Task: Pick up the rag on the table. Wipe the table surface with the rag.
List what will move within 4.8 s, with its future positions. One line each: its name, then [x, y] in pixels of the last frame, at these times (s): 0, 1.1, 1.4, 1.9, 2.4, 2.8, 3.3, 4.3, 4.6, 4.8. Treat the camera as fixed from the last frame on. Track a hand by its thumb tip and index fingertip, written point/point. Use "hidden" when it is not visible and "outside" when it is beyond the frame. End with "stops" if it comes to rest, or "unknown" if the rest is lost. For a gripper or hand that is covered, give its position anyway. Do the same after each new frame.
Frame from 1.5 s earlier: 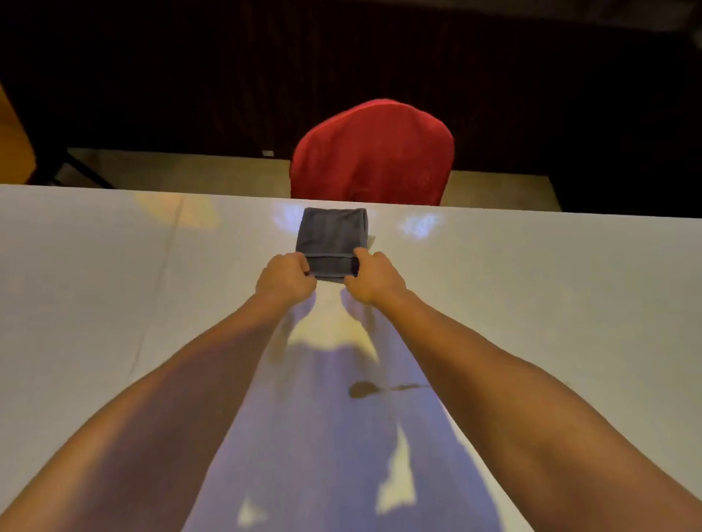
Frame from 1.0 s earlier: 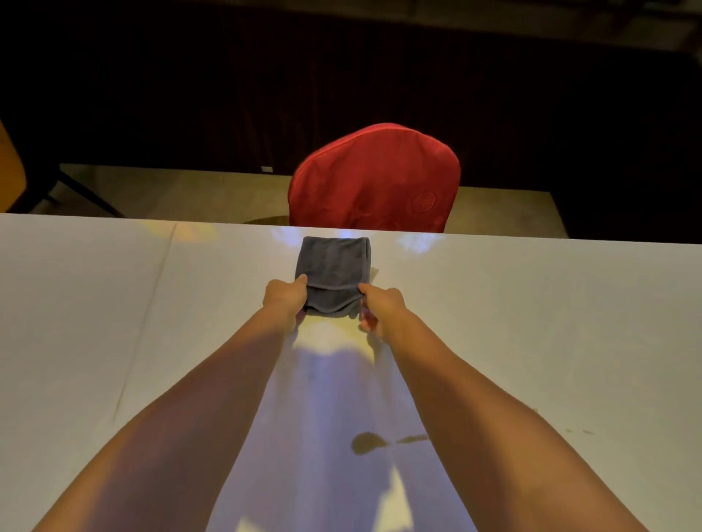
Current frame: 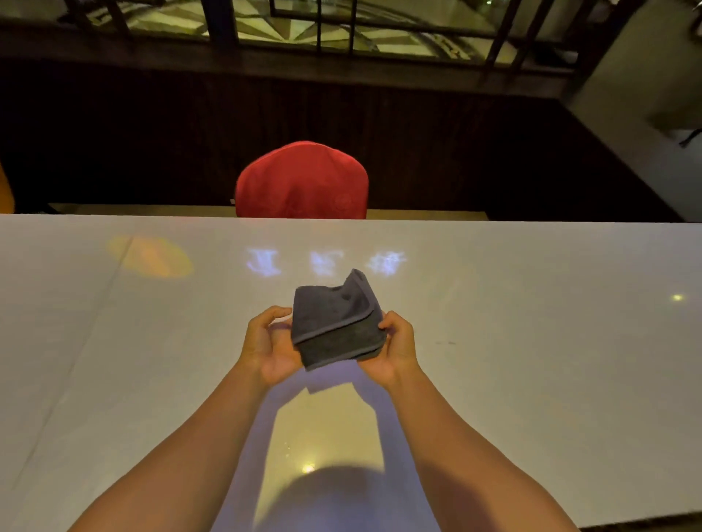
dark gray folded rag: [337, 322] [495, 473] [495, 421] [491, 414] [474, 412] [453, 439] [422, 404] [407, 393] [396, 311] [381, 360]
left hand: [301, 315]/[317, 318] [407, 451]/[372, 424] [406, 454]/[373, 424] [406, 453]/[372, 425] [407, 453]/[372, 424] [408, 452]/[371, 429] [374, 419]/[333, 396] [355, 419]/[330, 399] stops
right hand: [369, 327]/[364, 319] [459, 473]/[463, 427] [467, 423]/[460, 386] [467, 422]/[453, 387] [452, 422]/[434, 388] [429, 459]/[409, 419] [404, 429]/[379, 401] [395, 420]/[367, 398] [370, 305]/[379, 282] [372, 386]/[344, 372]

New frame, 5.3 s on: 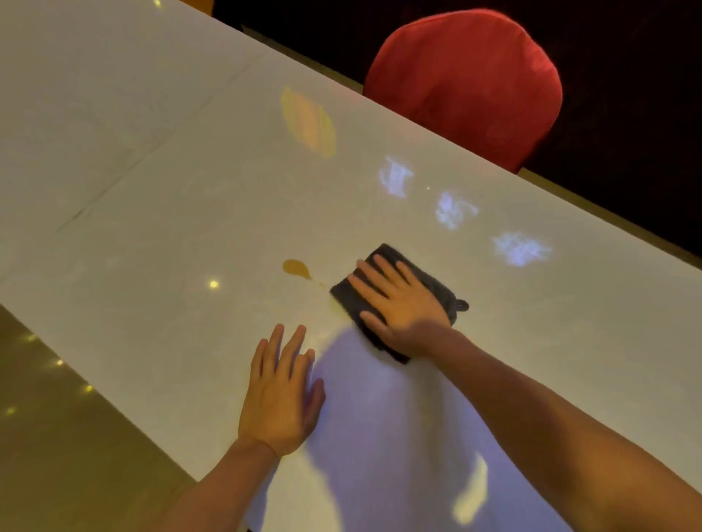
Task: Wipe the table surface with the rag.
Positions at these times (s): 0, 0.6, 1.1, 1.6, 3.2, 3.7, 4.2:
dark gray folded rag: [395, 302] [417, 264] [395, 258] [324, 238] [297, 348] [306, 321] [315, 296]
left hand: [321, 377]/[310, 359] [321, 380]/[304, 363] [266, 360]/[242, 343] [254, 354]/[226, 334] [212, 331]/[225, 331] [244, 308]/[228, 318] [217, 303]/[211, 290]
right hand: [364, 311]/[355, 273] [387, 247]/[411, 219] [364, 249]/[380, 218] [291, 231]/[306, 201] [262, 344]/[286, 303] unknown

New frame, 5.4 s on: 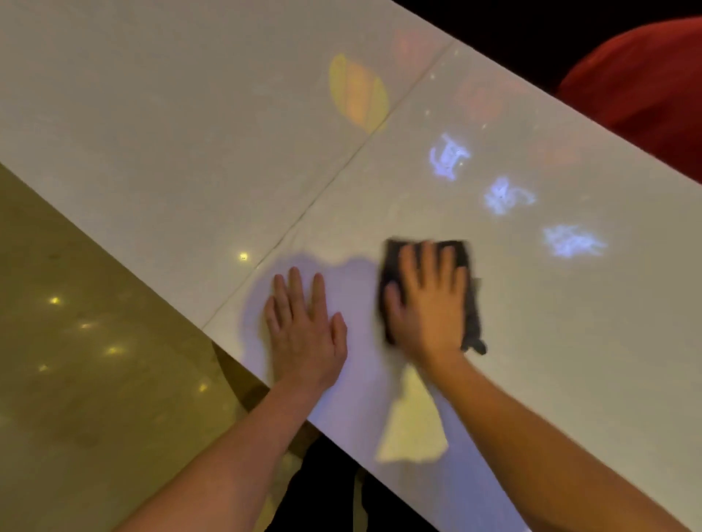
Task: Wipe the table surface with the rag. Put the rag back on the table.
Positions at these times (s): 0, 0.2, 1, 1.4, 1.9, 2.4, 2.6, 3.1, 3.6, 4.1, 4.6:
dark gray folded rag: [429, 294] [454, 284] [501, 242] [464, 184] [475, 170] [516, 325] [612, 401] [672, 443] [532, 442] [576, 444] [673, 220]
left hand: [335, 317]/[314, 281] [334, 316]/[312, 279] [430, 219]/[394, 190] [428, 219]/[390, 186] [428, 221]/[392, 188] [448, 257]/[445, 208] [450, 279]/[464, 236] [454, 274]/[466, 233] [536, 402]/[498, 368] [610, 415]/[594, 399] [692, 154]/outside
right hand: [395, 285]/[412, 251] [425, 289]/[414, 253] [471, 256]/[452, 225] [436, 189]/[427, 156] [446, 173]/[440, 143] [483, 309]/[503, 277] [596, 355]/[648, 364] [662, 398]/outside [542, 450]/[541, 408] [609, 435]/[610, 447] outside/[657, 204]

